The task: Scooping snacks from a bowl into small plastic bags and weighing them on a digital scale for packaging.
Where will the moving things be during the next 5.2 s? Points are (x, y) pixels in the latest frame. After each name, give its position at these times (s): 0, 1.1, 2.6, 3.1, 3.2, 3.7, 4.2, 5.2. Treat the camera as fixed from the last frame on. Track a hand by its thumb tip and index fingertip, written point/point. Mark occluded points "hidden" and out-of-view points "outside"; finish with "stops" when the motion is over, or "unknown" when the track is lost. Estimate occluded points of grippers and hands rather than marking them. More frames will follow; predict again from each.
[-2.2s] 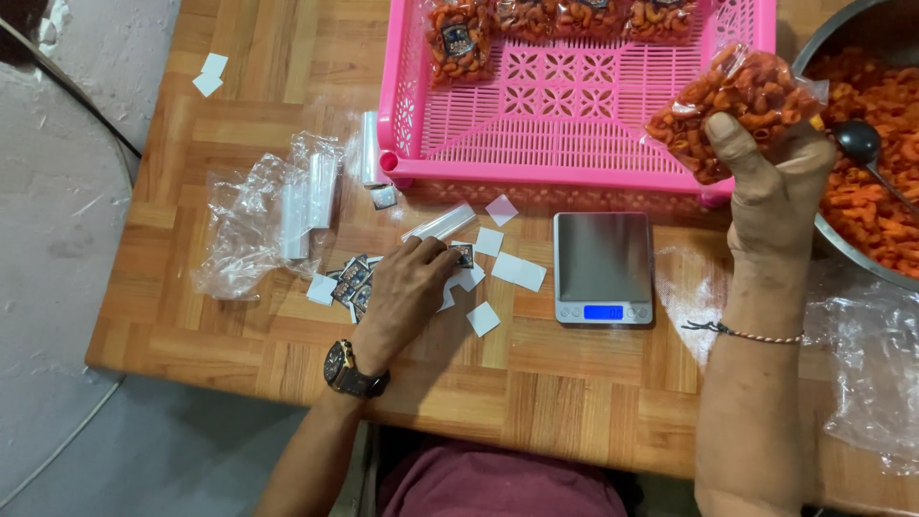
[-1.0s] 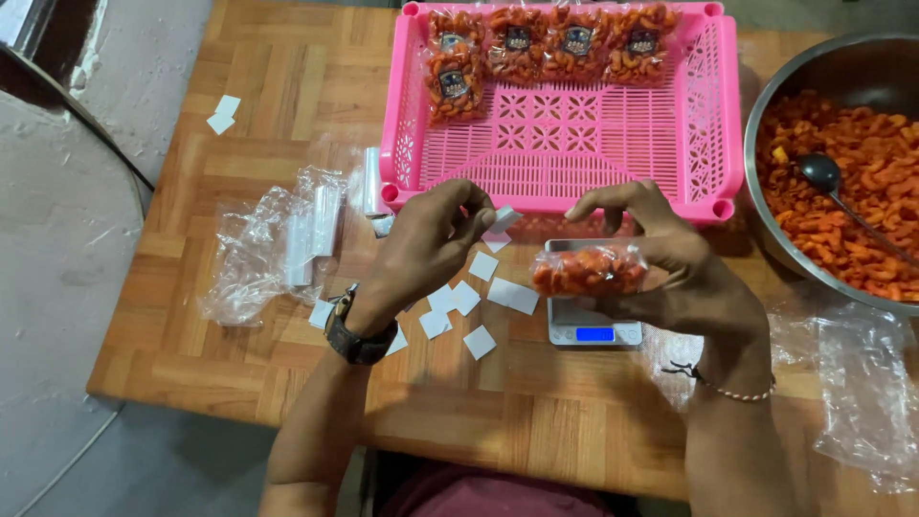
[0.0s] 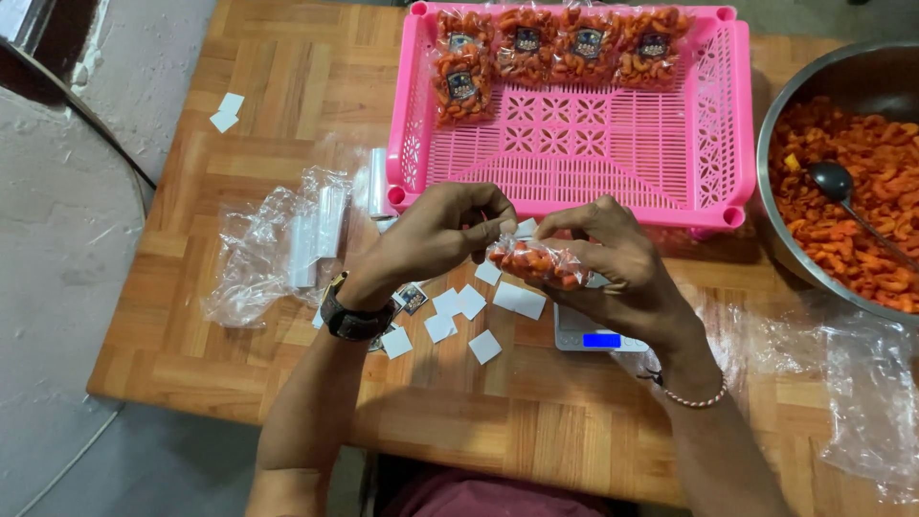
filled bag of orange snacks: (538, 263) (569, 201) (625, 144) (639, 155) (641, 156) (668, 160) (660, 148) (660, 148)
small black label sticker: (517, 228) (474, 173) (658, 136) (680, 144) (678, 145) (722, 147) (688, 159) (670, 152)
left hand: (514, 229)/(511, 237) (457, 172)/(462, 179) (644, 136)/(644, 139) (669, 147)/(672, 154) (670, 148)/(673, 154) (677, 170)/(686, 143) (661, 157)/(671, 125) (677, 156)/(674, 129)
right hand: (540, 289)/(535, 251) (545, 228)/(565, 216) (678, 166)/(702, 144) (674, 163)/(675, 148) (673, 163)/(673, 150) (732, 158)/(735, 142) (706, 165)/(703, 155) (671, 163)/(673, 153)

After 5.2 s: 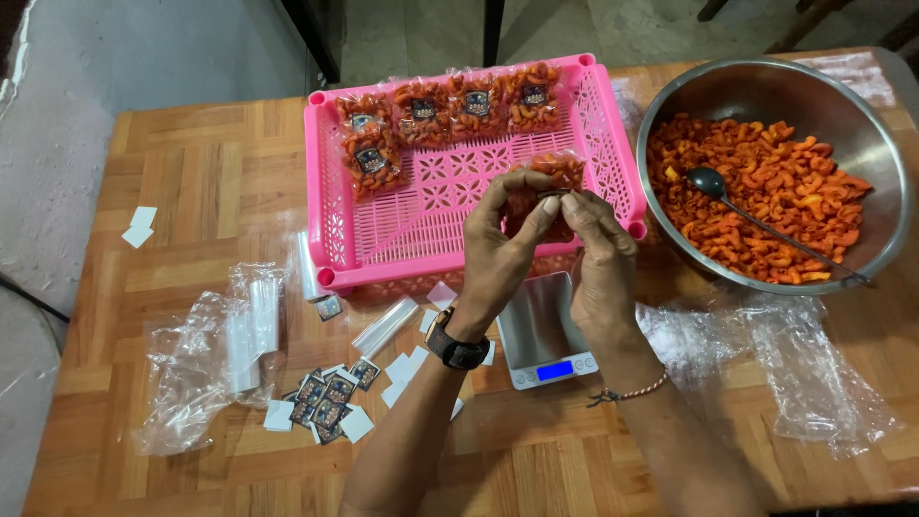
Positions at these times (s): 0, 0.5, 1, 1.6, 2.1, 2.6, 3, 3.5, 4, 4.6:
filled bag of orange snacks: (544, 194) (540, 195) (539, 194) (540, 200) (549, 207) (549, 208) (552, 204) (563, 199) stops
left hand: (559, 199)/(551, 176) (554, 198)/(546, 175) (548, 201)/(544, 182) (547, 206)/(549, 184) (551, 211)/(551, 193) (549, 210)/(553, 187) (549, 204)/(533, 141) (562, 212)/(547, 158) (556, 210)/(544, 163) (555, 210)/(543, 166)
right hand: (562, 202)/(562, 192) (561, 204)/(563, 194) (553, 205)/(564, 183) (546, 208)/(578, 157) (557, 205)/(557, 178) (557, 205)/(555, 182) (561, 205)/(564, 178) (573, 199)/(578, 179) (568, 202)/(570, 182) (563, 202)/(564, 183)

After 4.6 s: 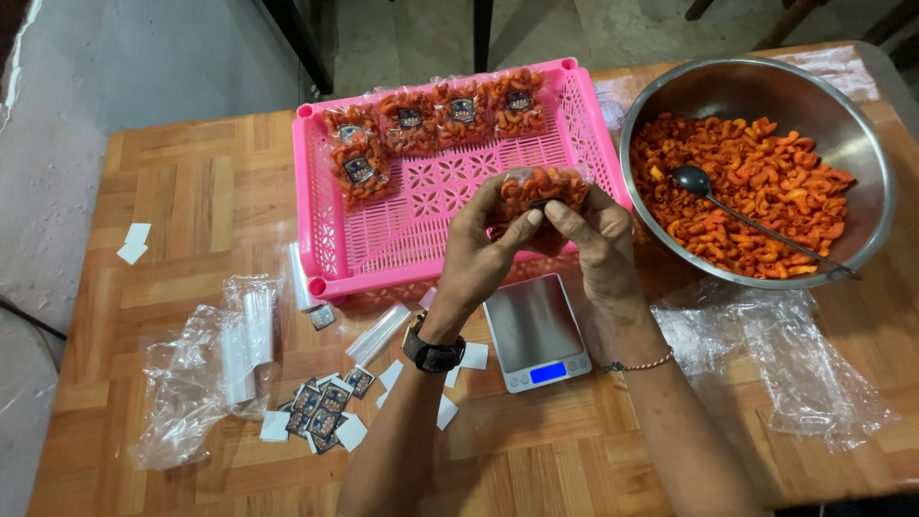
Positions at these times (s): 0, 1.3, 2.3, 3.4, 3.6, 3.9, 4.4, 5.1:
filled bag of orange snacks: (541, 203) (538, 201) (536, 199) (410, 146) stops
small black label sticker: (541, 205) (540, 205) (532, 211) (412, 145) stops
left hand: (539, 213)/(526, 170) (535, 212)/(523, 172) (524, 213)/(508, 173) (602, 271)/(628, 247) (605, 277)/(631, 250) (619, 277)/(635, 253) (592, 269)/(604, 246) (549, 248)/(556, 233)
right hand: (547, 205)/(548, 186) (547, 204)/(545, 187) (530, 203)/(545, 206) (413, 143)/(416, 143) (410, 144)/(410, 139) (408, 153)/(431, 146) (471, 164)/(487, 139) (752, 346)/(783, 339)

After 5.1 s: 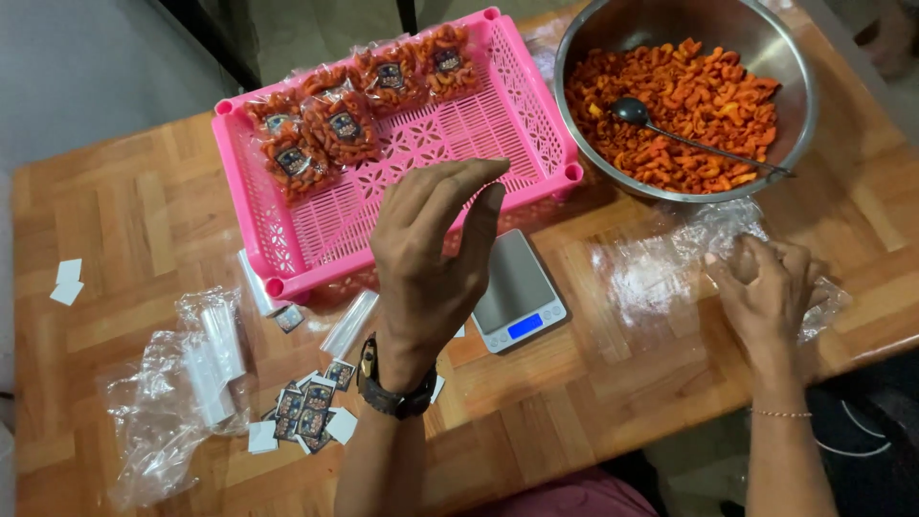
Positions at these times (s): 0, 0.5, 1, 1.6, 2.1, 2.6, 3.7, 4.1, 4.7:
empty clear plastic bag: (699, 247) (699, 247) (681, 242) (726, 239) (606, 152) (490, 90) (492, 104) (496, 99) (504, 127)
left hand: (499, 187)/(503, 169) (509, 183)/(515, 167) (511, 182)/(519, 166) (558, 215)/(559, 178) (548, 210)/(546, 159) (443, 160)/(443, 147) (421, 146)/(419, 149) (423, 148)/(421, 130) (489, 191)/(486, 158)
right hand: (715, 260)/(742, 247) (720, 250)/(740, 236) (664, 246)/(661, 237) (777, 234)/(766, 239) (701, 114)/(657, 136) (619, 59)/(560, 40) (585, 62)/(573, 67) (591, 55)/(578, 61) (577, 81)/(565, 96)

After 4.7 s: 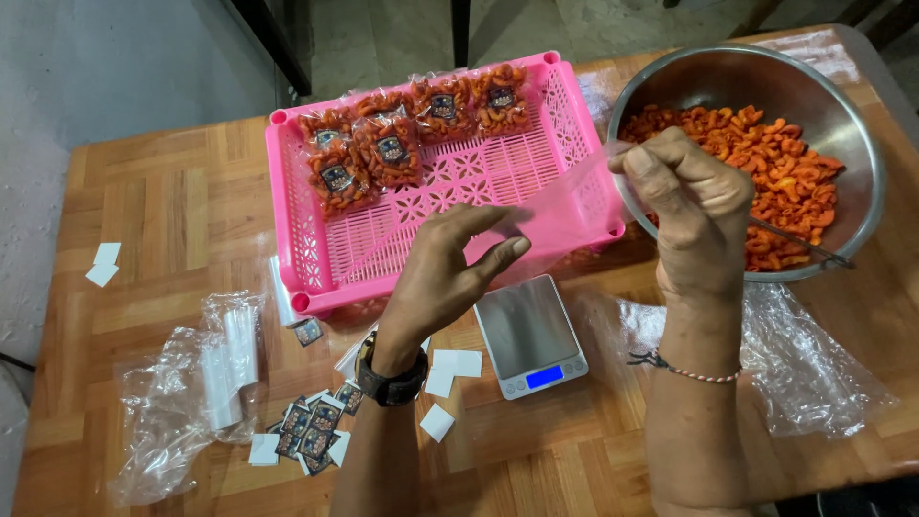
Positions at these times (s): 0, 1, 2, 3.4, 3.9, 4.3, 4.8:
empty clear plastic bag: (563, 213) (563, 230) (435, 163) (515, 250) (510, 208) (507, 210) (507, 218)
left hand: (528, 249)/(528, 214) (549, 275)/(544, 224) (483, 201)/(481, 199) (525, 250)/(522, 227) (516, 219)/(494, 222) (516, 219)/(496, 222) (526, 226)/(522, 218)
right hand: (635, 156)/(620, 167) (618, 160)/(612, 184) (526, 229)/(519, 191) (531, 243)/(542, 248) (551, 206)/(556, 166) (544, 214)/(547, 189) (526, 219)/(529, 210)

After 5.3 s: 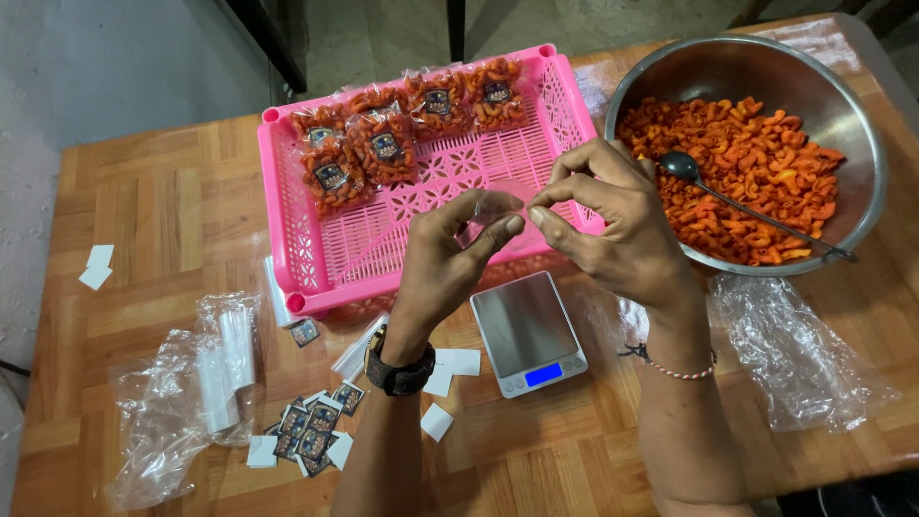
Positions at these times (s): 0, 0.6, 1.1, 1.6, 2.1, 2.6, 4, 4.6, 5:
empty clear plastic bag: (508, 215) (500, 217) (505, 214) (503, 214) (501, 211) (503, 207) (533, 205) (526, 205) (522, 198)
left hand: (522, 224)/(522, 211) (516, 221)/(520, 206) (518, 220)/(522, 206) (518, 221)/(521, 205) (513, 215)/(519, 196) (507, 204)/(521, 192) (523, 226)/(512, 223) (525, 226)/(509, 227) (529, 227)/(506, 230)
right hand: (530, 213)/(535, 209) (516, 235)/(516, 211) (524, 221)/(531, 221) (520, 220)/(524, 205) (517, 215)/(520, 207) (514, 210)/(520, 201) (543, 195)/(545, 169) (533, 222)/(538, 208) (522, 216)/(522, 205)

